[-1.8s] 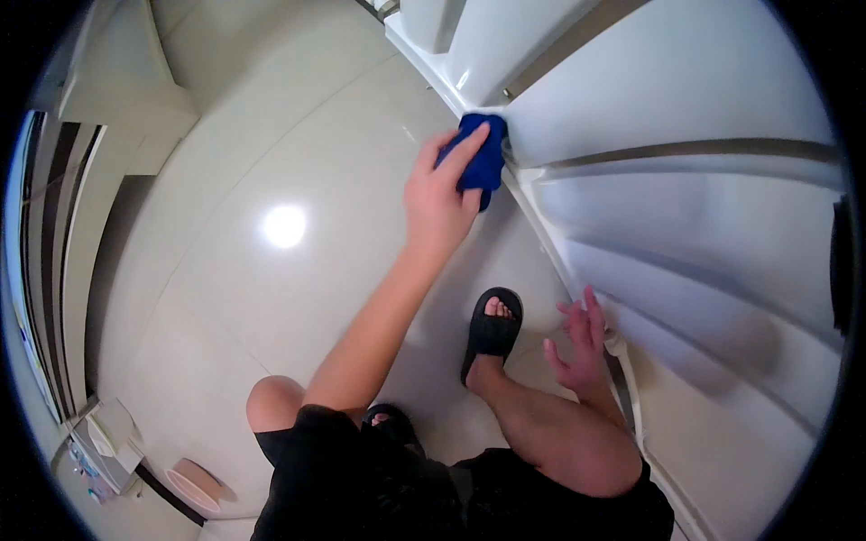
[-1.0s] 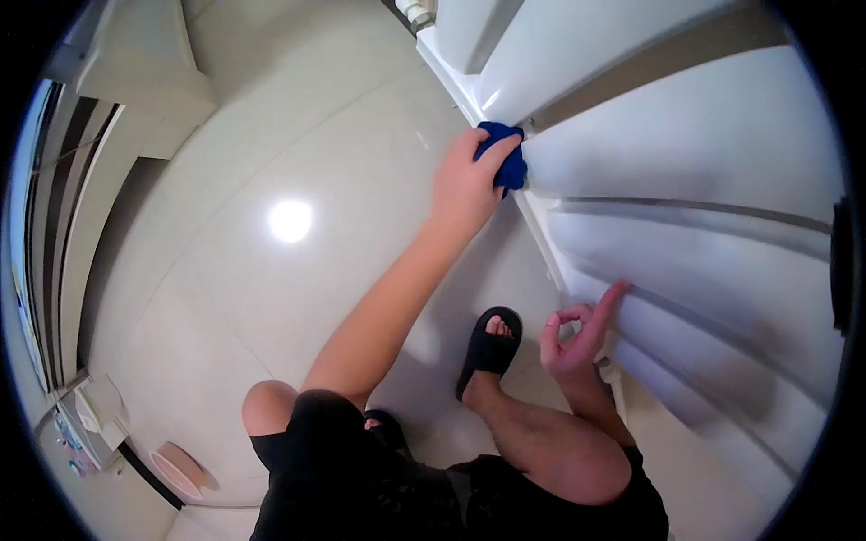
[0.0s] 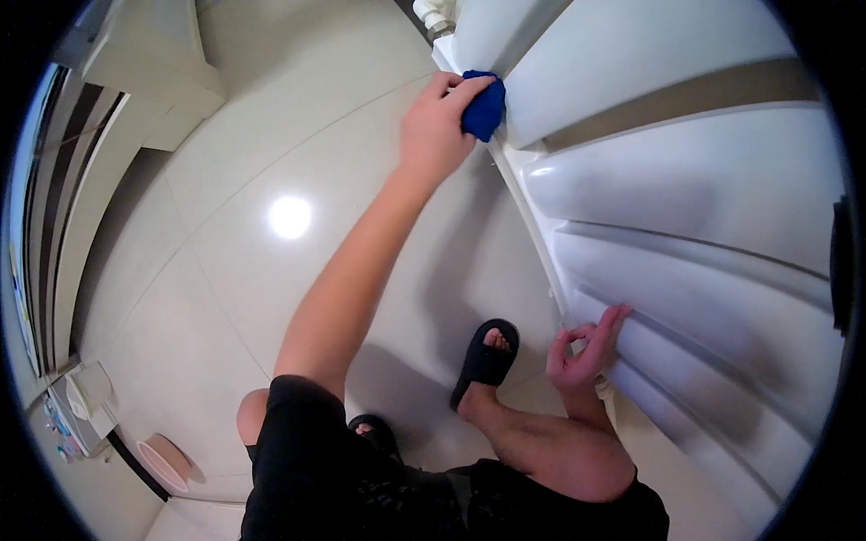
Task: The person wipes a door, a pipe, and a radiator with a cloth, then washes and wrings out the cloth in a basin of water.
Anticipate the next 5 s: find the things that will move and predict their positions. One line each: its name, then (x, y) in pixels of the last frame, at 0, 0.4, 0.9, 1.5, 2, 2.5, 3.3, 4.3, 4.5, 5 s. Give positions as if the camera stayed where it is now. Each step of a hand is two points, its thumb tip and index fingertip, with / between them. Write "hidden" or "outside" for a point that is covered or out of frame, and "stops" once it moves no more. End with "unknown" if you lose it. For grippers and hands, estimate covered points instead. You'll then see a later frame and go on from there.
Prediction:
blue cloth: (483, 107) (464, 94) (476, 105) (445, 37) (495, 152) (549, 253) (580, 361) (445, 256) (393, 215) (205, 172)
left hand: (462, 119)/(482, 83) (442, 101)/(461, 74) (449, 110)/(466, 87) (432, 51)/(446, 28) (490, 184)/(491, 131) (540, 283)/(548, 238) (569, 388)/(592, 361) (401, 253)/(433, 226) (351, 210)/(374, 195) (139, 258)/(163, 228)
right hand: (565, 333)/(610, 304) (565, 332)/(612, 304) (565, 332)/(607, 306) (563, 333)/(608, 307) (562, 335)/(607, 308) (562, 346)/(595, 313) (604, 402)/(617, 399) (490, 272)/(478, 254) (444, 203)/(433, 195) (295, 46)/(323, 88)

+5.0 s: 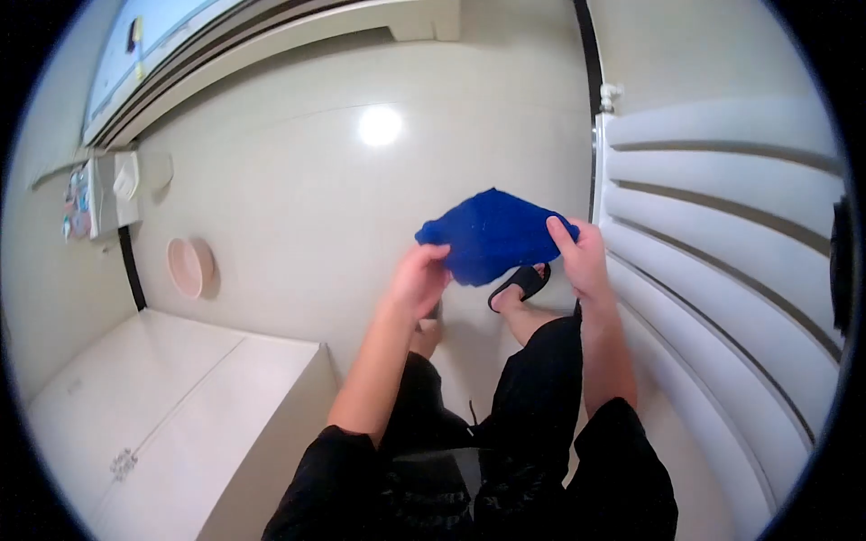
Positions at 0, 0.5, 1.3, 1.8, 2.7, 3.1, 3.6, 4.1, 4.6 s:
blue cloth: (492, 235) (463, 281) (187, 394) (136, 376) (119, 318) (141, 303) (173, 277) (203, 263) (204, 263)
left hand: (443, 243)/(455, 235) (412, 331)/(409, 258) (191, 396)/(194, 379) (140, 388)/(152, 388) (125, 340)/(127, 339) (147, 319)/(151, 316) (174, 292)/(178, 289) (207, 267)/(208, 270) (202, 271)/(209, 265)
right hand: (548, 222)/(542, 232) (521, 245)/(467, 210) (197, 403)/(187, 395) (137, 377)/(135, 374) (114, 295)/(113, 294) (132, 285)/(132, 281) (170, 257)/(172, 254) (204, 258)/(200, 257) (204, 264)/(206, 261)

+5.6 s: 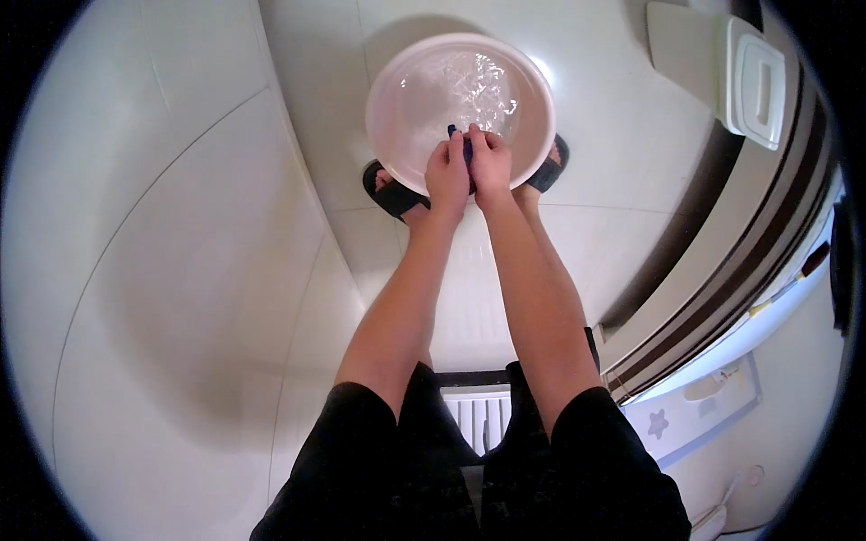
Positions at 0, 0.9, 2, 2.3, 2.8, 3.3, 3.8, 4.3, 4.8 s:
blue cloth: (465, 149) (459, 143) (455, 133) (458, 149) (452, 130) (455, 135) (462, 131) (447, 138) (463, 116)
left hand: (454, 135)/(465, 148) (442, 128)/(448, 146) (428, 127)/(432, 125) (441, 118)/(450, 118) (433, 112)/(441, 127) (438, 133)/(429, 139) (464, 123)/(454, 124) (417, 110)/(416, 116) (434, 116)/(431, 108)
right hand: (472, 127)/(464, 137) (468, 123)/(468, 139) (465, 133)/(467, 117) (465, 144)/(465, 133) (448, 132)/(461, 120) (473, 124)/(478, 111) (466, 121)/(455, 117) (456, 118)/(468, 124) (468, 130)/(461, 104)

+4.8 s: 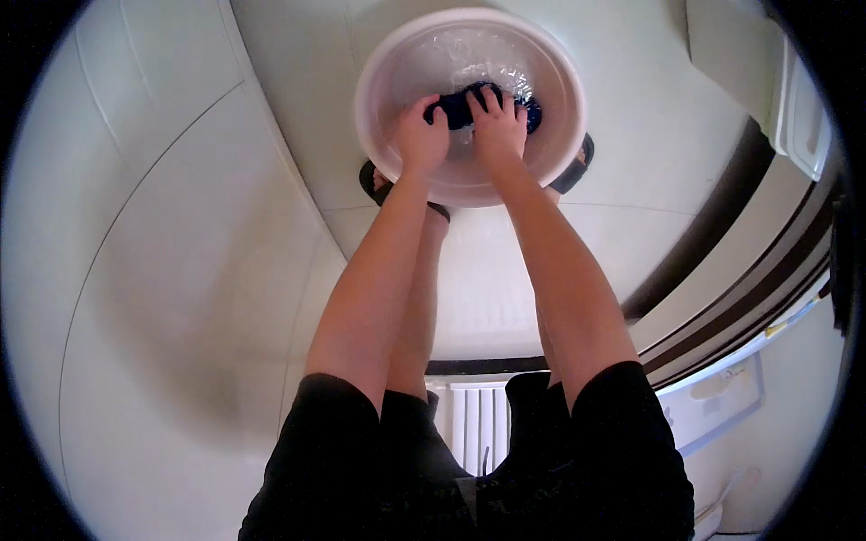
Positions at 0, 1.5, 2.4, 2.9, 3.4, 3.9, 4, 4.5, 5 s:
blue cloth: (474, 107) (471, 128) (474, 124) (472, 97) (452, 136) (491, 137) (491, 136) (472, 126) (481, 87)
left hand: (439, 108)/(435, 97) (497, 120)/(466, 109) (452, 122)/(442, 109) (454, 142)/(450, 112) (439, 101)/(443, 103) (503, 133)/(487, 139) (504, 128)/(488, 136) (458, 93)/(452, 109) (453, 106)/(445, 97)
right hand: (480, 123)/(471, 92) (493, 113)/(470, 116) (504, 101)/(506, 103) (470, 123)/(471, 95) (468, 151)/(460, 132) (504, 135)/(480, 134) (505, 133)/(481, 123) (490, 121)/(482, 128) (467, 118)/(472, 81)

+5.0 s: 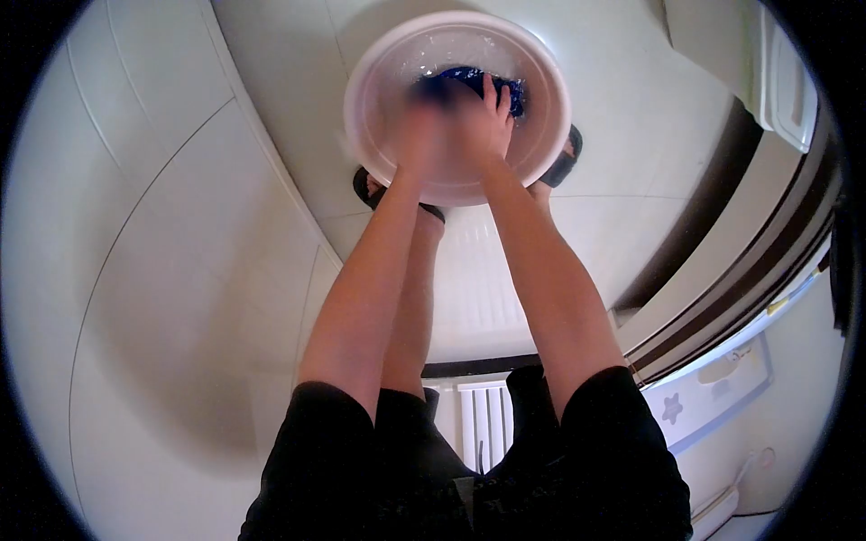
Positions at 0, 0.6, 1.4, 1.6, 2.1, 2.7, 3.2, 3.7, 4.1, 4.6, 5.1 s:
blue cloth: (465, 88) (459, 121) (463, 137) (466, 129) (459, 152) (458, 142) (467, 136) (466, 136) (454, 134) (452, 128) (469, 143)
left hand: (440, 108)/(431, 100) (422, 112)/(435, 117) (434, 127)/(444, 131) (454, 141)/(454, 146) (426, 132)/(437, 128) (459, 130)/(454, 132) (454, 111)/(456, 126) (455, 115)/(457, 132) (469, 116)/(450, 101) (477, 118)/(461, 120) (467, 113)/(463, 116)
right hand: (454, 119)/(456, 83) (462, 145)/(475, 133) (493, 143)/(487, 135) (483, 116)/(465, 119) (462, 177)/(470, 140) (481, 119)/(465, 124) (476, 116)/(467, 127) (474, 124)/(465, 131) (478, 121)/(461, 118) (508, 107)/(458, 105) (489, 116)/(449, 115)

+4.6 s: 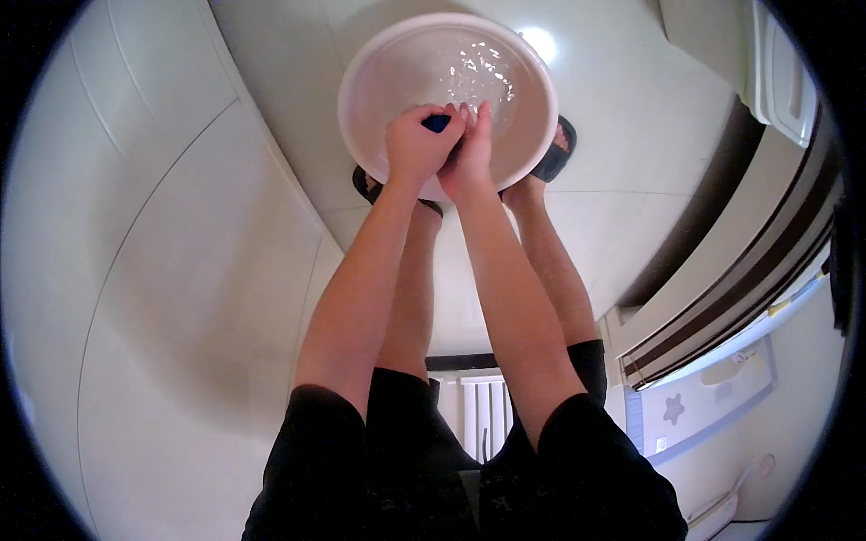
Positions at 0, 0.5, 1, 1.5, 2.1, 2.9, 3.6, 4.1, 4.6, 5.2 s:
blue cloth: (437, 126) (455, 139) (462, 135) (445, 135) (450, 162) (421, 232) (435, 286) (481, 352) (590, 408) (509, 325)
left hand: (460, 115)/(446, 118) (451, 111)/(449, 114) (474, 123)/(464, 123) (427, 118)/(433, 131) (413, 121)/(431, 127) (398, 279)/(406, 247) (450, 349)/(360, 265) (490, 451)/(565, 358) (515, 384)/(532, 340) (439, 331)/(467, 301)
right hand: (491, 104)/(445, 102) (474, 113)/(436, 113) (481, 118)/(453, 113) (459, 124)/(450, 139) (479, 130)/(465, 138) (466, 235)/(466, 206) (426, 352)/(417, 327) (490, 412)/(483, 376) (620, 523)/(612, 498) (635, 368)/(657, 349)

